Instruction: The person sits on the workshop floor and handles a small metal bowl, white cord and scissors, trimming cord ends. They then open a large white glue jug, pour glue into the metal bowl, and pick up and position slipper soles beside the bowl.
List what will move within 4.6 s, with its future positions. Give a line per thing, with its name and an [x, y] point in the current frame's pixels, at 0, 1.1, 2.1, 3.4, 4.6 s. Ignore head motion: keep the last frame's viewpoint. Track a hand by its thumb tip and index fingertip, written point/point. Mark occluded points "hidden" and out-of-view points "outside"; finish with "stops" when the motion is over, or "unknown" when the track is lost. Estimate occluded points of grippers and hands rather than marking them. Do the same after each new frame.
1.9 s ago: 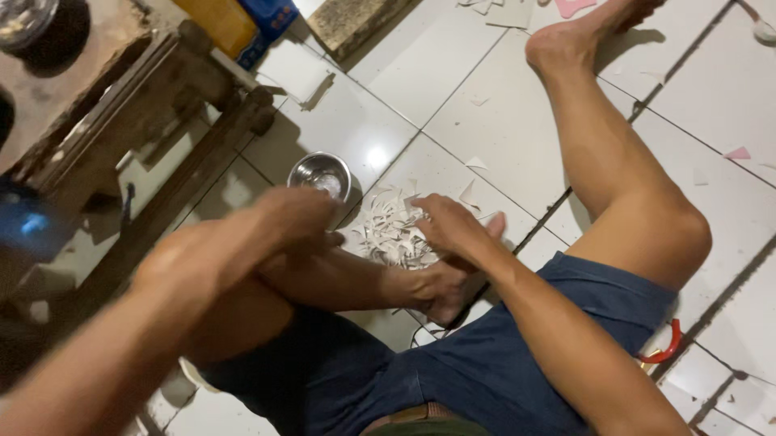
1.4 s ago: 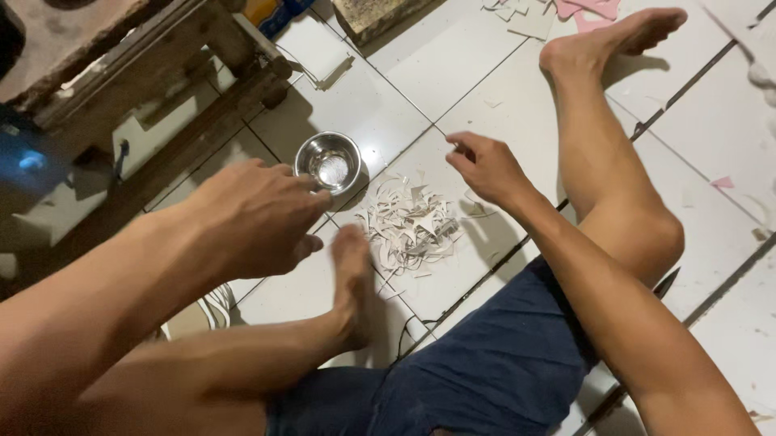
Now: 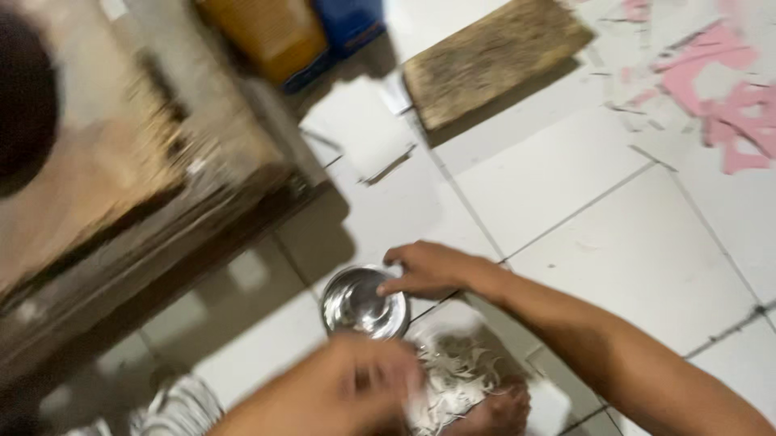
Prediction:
small metal bowl: [365, 304] [327, 307] stops

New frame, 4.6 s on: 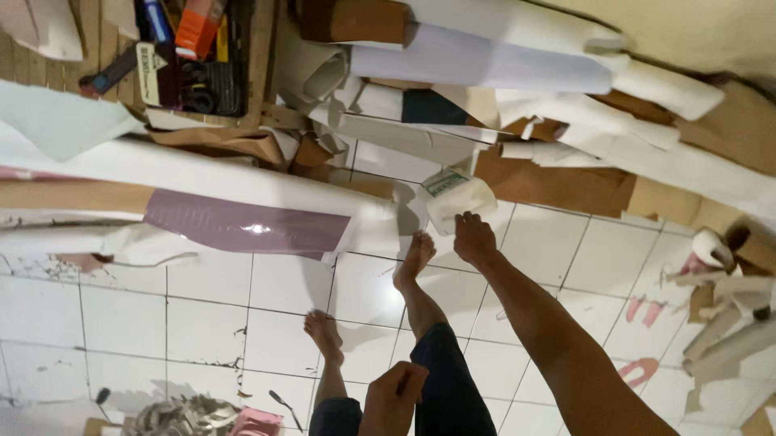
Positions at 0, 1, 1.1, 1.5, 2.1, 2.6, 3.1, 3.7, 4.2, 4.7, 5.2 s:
large white glue jug: [458, 200] [174, 381] [135, 391] outside outside outside outside outside outside outside outside
left hand: [416, 376]/[417, 383] outside outside outside outside outside outside outside outside outside outside
right hand: [459, 239]/[459, 225] [200, 347]/[223, 328] [167, 354]/[190, 338] outside outside outside outside outside outside outside outside

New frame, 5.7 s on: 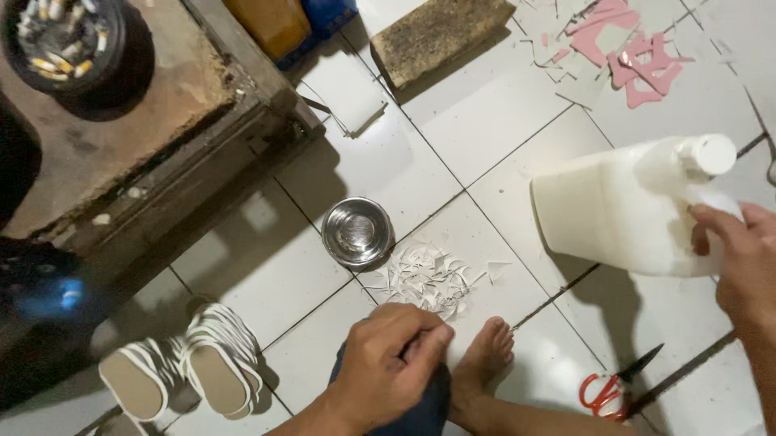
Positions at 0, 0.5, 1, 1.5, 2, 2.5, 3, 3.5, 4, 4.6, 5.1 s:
small metal bowl: [356, 231] [356, 231] [356, 231] [356, 231] [356, 231] [356, 231] [356, 231] [356, 231] [356, 231] [356, 231] [373, 216]
left hand: [445, 332]/[440, 330] [239, 345]/[246, 328] [232, 352]/[200, 340] [226, 351]/[173, 346] [336, 322]/[320, 297] [360, 304]/[355, 287] [349, 262]/[330, 235] [327, 217]/[329, 219] [352, 216]/[334, 194] [431, 304]/[431, 267] [355, 215]/[344, 191]
right hand: [702, 224]/[690, 217] [593, 274]/[623, 251] [418, 292]/[419, 267] [502, 307]/[507, 282] [550, 368]/[563, 332] [586, 400]/[607, 359] [586, 378]/[594, 376] [561, 315]/[562, 321] [672, 387]/[669, 385] [586, 233]/[713, 226] [672, 219]/[752, 191]

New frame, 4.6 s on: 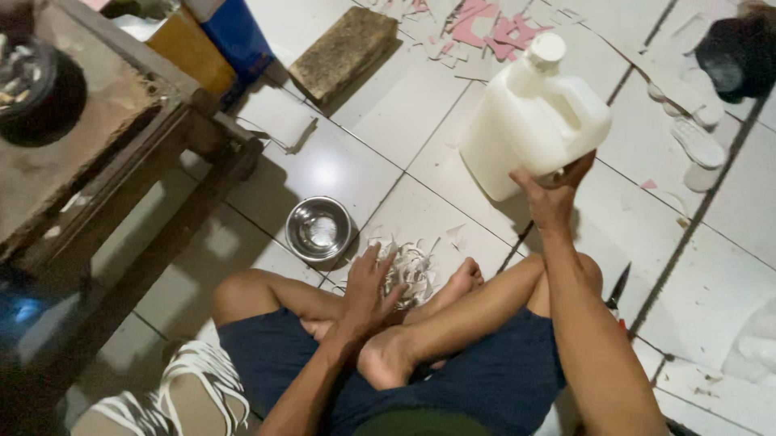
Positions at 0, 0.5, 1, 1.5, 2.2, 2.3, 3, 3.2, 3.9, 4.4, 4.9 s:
small metal bowl: [319, 229] [327, 218] [380, 197] [380, 197] [380, 197] [380, 197] [380, 197] [380, 197] [380, 197] [380, 197] [369, 205]
large white glue jug: [533, 124] [528, 123] [523, 140] [525, 137] [525, 138] [525, 140] [527, 141] [527, 139] [525, 128] [515, 132] [482, 147]
white jug cap: [548, 48] [548, 48] [548, 48] hidden hidden hidden hidden hidden [322, 208] [293, 229] [293, 229]
left hand: [403, 286]/[393, 250] [311, 222]/[296, 205] [403, 167]/[390, 139] [529, 84]/[539, 73] [544, 90]/[532, 80] [557, 87]/[534, 83] [554, 72]/[530, 70] [535, 92]/[544, 82] [313, 204]/[317, 193] [349, 206]/[338, 206] [343, 220]/[341, 223]
right hand: [505, 168]/[596, 127] [559, 128]/[604, 85] [554, 143]/[570, 111] [557, 121]/[575, 92] [562, 122]/[578, 100] [561, 122]/[577, 101] [560, 126]/[575, 108] [562, 126]/[579, 105] [574, 122]/[589, 105] [558, 116]/[562, 90] [484, 166]/[492, 133]

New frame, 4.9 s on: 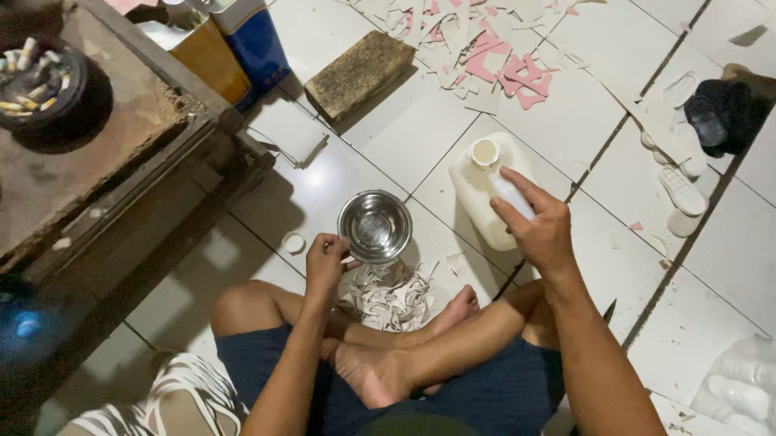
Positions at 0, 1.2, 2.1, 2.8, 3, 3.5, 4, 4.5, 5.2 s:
small metal bowl: [373, 226] [363, 259] [354, 272] [356, 275] [357, 276] [358, 276] [361, 275] [386, 258] [394, 233]
large white glue jug: [495, 188] [459, 228] [451, 235] [451, 237] [452, 238] [453, 237] [455, 236] [471, 227] [538, 166]
left hand: [346, 238]/[343, 240] [332, 270]/[330, 273] [329, 286]/[326, 286] [331, 288]/[328, 291] [332, 287]/[328, 290] [333, 287]/[329, 290] [335, 287]/[333, 288] [355, 267]/[351, 269] [372, 237]/[369, 239]
right hand: [494, 204]/[502, 173] [419, 283]/[413, 254] [402, 296]/[394, 268] [398, 303]/[389, 276] [397, 304]/[389, 278] [399, 308]/[389, 281] [406, 305]/[398, 279] [447, 285]/[437, 255] [575, 148]/[588, 126]

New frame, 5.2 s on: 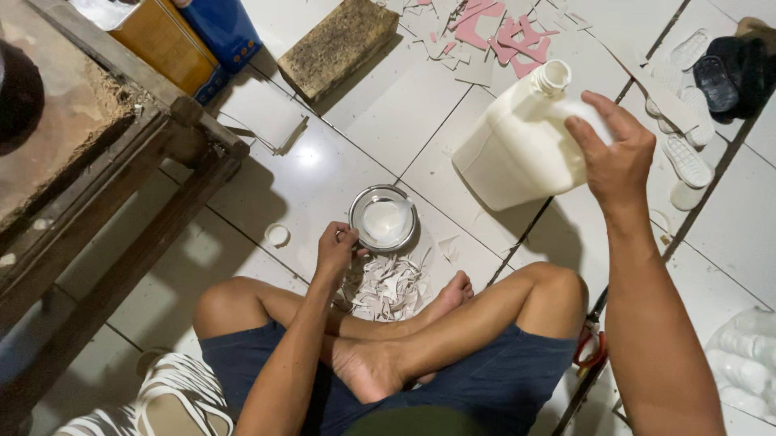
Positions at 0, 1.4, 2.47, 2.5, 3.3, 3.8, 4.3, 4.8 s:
small metal bowl: [382, 218] [338, 210] [356, 218] [354, 218] stops
left hand: [359, 223]/[356, 225] [315, 237]/[307, 230] [331, 236]/[329, 221] stops
right hand: [571, 122]/[586, 96] [406, 249]/[431, 203] [387, 262]/[381, 231] [391, 264]/[386, 234] [394, 260]/[394, 222] [375, 262]/[371, 224] [386, 267]/[381, 228] [373, 263]/[367, 222]

